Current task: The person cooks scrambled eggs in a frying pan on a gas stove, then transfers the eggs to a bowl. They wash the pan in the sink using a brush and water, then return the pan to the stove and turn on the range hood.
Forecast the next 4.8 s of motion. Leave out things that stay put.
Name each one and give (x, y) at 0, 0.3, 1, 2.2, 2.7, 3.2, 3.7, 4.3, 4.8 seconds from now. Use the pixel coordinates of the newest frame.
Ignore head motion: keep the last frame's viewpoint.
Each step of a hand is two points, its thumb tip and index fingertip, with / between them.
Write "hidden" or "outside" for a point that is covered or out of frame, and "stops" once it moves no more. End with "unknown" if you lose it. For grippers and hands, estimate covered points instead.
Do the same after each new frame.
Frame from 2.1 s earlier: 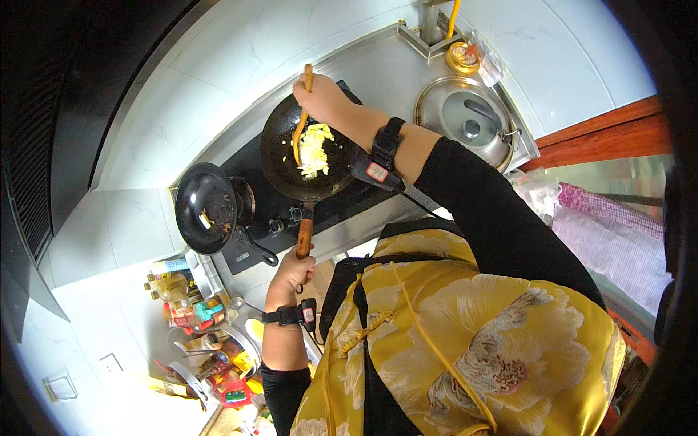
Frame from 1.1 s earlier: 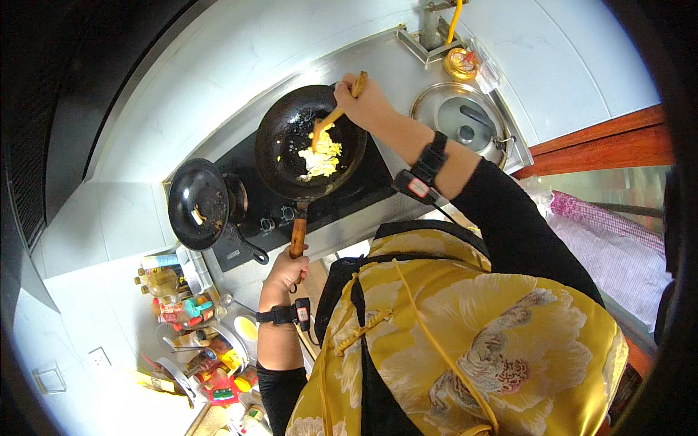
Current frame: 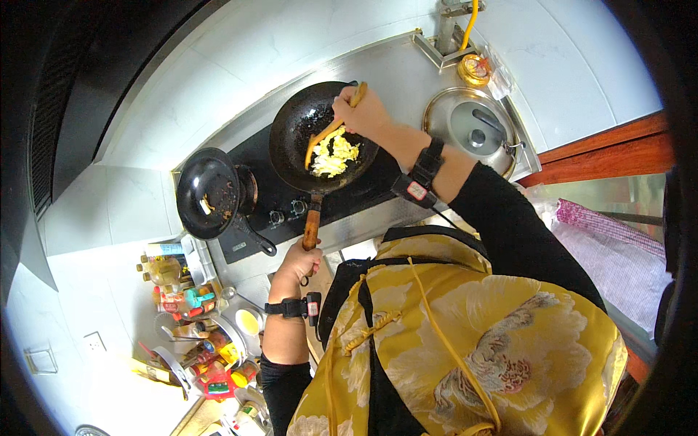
wooden spatula: (335, 123) (342, 130) (332, 121) (332, 114) (323, 120) (368, 121) (357, 102) (353, 98) (336, 118)
right hand: (333, 101)/(339, 113) (335, 103)/(344, 111) (322, 100)/(334, 105) (327, 87)/(336, 93) (326, 101)/(334, 106) (368, 94)/(376, 102) (355, 73)/(365, 82) (347, 70)/(359, 79) (322, 91)/(334, 96)

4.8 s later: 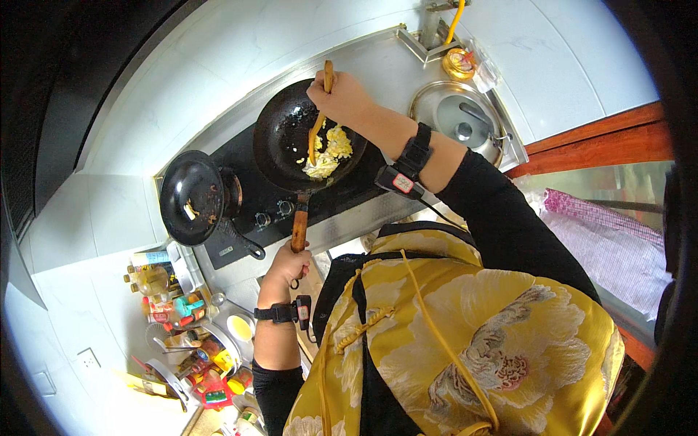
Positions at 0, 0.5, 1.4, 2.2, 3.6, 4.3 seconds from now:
wooden spatula: (322, 114) (344, 108) (345, 112) (336, 97) (317, 119) (361, 105)
right hand: (307, 87)/(320, 93) (334, 83)/(344, 92) (332, 84)/(343, 87) (333, 74)/(340, 83) (319, 95)/(327, 100) (360, 77)/(370, 87)

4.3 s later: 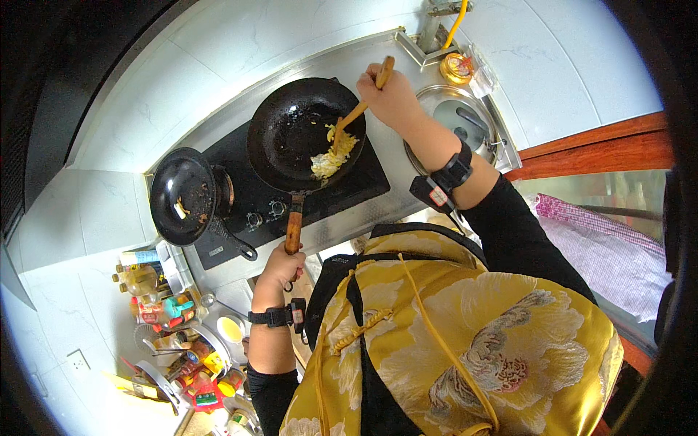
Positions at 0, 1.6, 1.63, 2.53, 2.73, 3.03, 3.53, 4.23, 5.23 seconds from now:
wooden spatula: (361, 106) (347, 91) (347, 91) (316, 104) (309, 108) (308, 110) (306, 108) (305, 104) (310, 98)
scrambled eggs: (334, 154) (338, 152) (338, 151) (330, 157) (329, 159) (325, 162) (321, 166) (319, 166) (323, 161)
right hand: (362, 78)/(370, 88) (337, 61)/(348, 72) (336, 62)/(347, 72) (291, 110)/(316, 96) (281, 98)/(308, 89) (279, 99)/(306, 99) (282, 94)/(301, 96) (288, 87)/(305, 87) (296, 86)/(309, 82)

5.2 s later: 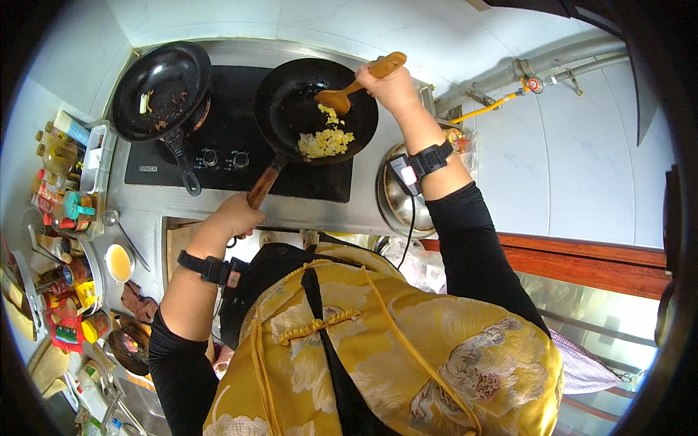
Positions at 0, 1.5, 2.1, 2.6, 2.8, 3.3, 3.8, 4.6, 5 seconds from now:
wooden spatula: (358, 85) (374, 130) (371, 137) (371, 108) (356, 106) (347, 91) (341, 95) (392, 128) (375, 128)
scrambled eggs: (326, 141) (328, 141) (327, 142) (330, 140) (331, 139) (337, 140) (337, 142) (356, 141) (351, 136)
right hand: (358, 67)/(366, 73) (391, 126)/(391, 130) (384, 136)/(386, 139) (381, 107)/(385, 110) (363, 108)/(368, 109) (348, 98)/(354, 99) (341, 107)/(345, 105) (393, 121)/(396, 124) (377, 118)/(383, 122)

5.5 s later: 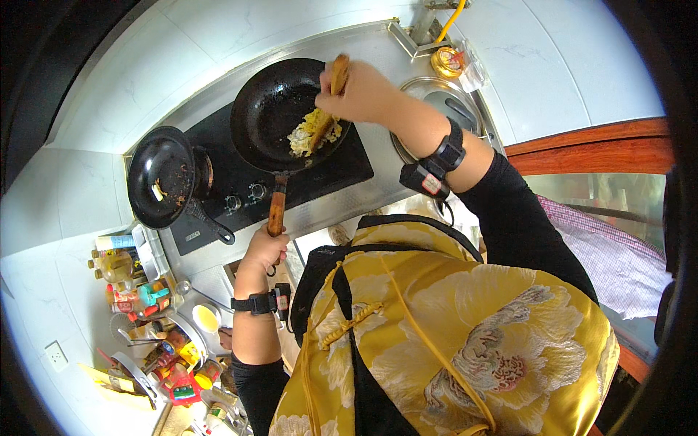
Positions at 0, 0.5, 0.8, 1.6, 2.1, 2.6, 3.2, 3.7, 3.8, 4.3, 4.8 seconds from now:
wooden spatula: (328, 107) (307, 114) (310, 114) (311, 112) (317, 112) (324, 111) (316, 104) (311, 103) (327, 107) (334, 117) (361, 93)
right hand: (316, 100)/(331, 98) (298, 112)/(309, 107) (302, 117)/(314, 105) (306, 108)/(318, 102) (309, 109)/(324, 105) (318, 110)/(326, 96) (312, 99)/(325, 97) (315, 102)/(326, 101) (328, 107)/(340, 105) (336, 111)/(344, 109) (355, 89)/(369, 85)

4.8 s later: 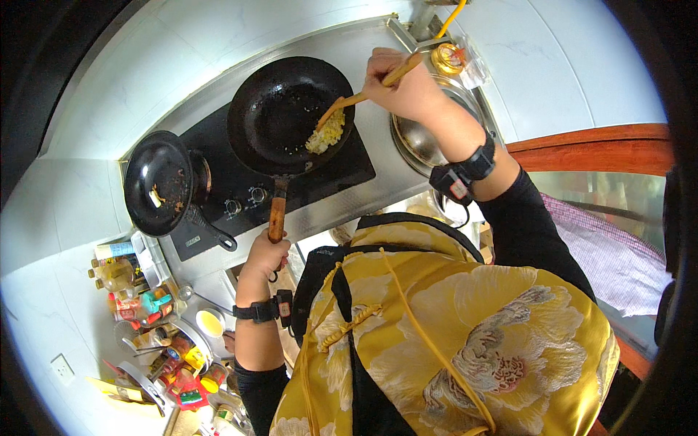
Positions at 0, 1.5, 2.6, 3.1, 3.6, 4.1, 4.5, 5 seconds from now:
black wok with wooden handle: (291, 117) (293, 116) (293, 117) (292, 117) (293, 117) (296, 120) (299, 118) (246, 192)
wooden spatula: (364, 95) (322, 86) (341, 104) (327, 107) (354, 113) (331, 117) (366, 117) (339, 161)
scrambled eggs: (326, 131) (307, 127) (311, 128) (310, 129) (308, 129) (311, 131) (319, 131) (289, 191)
left hand: (287, 243)/(284, 234) (288, 242)/(286, 233) (290, 241)/(287, 234) (291, 240)/(287, 233) (295, 231)/(307, 227) (317, 231)/(317, 229) (325, 237)/(323, 232) (331, 322)/(325, 316)
right hand: (358, 91)/(372, 87) (320, 82)/(331, 81) (342, 99)/(354, 99) (326, 107)/(337, 105) (358, 107)/(364, 107) (337, 124)/(340, 118) (380, 118)/(383, 119) (372, 153)/(377, 158)

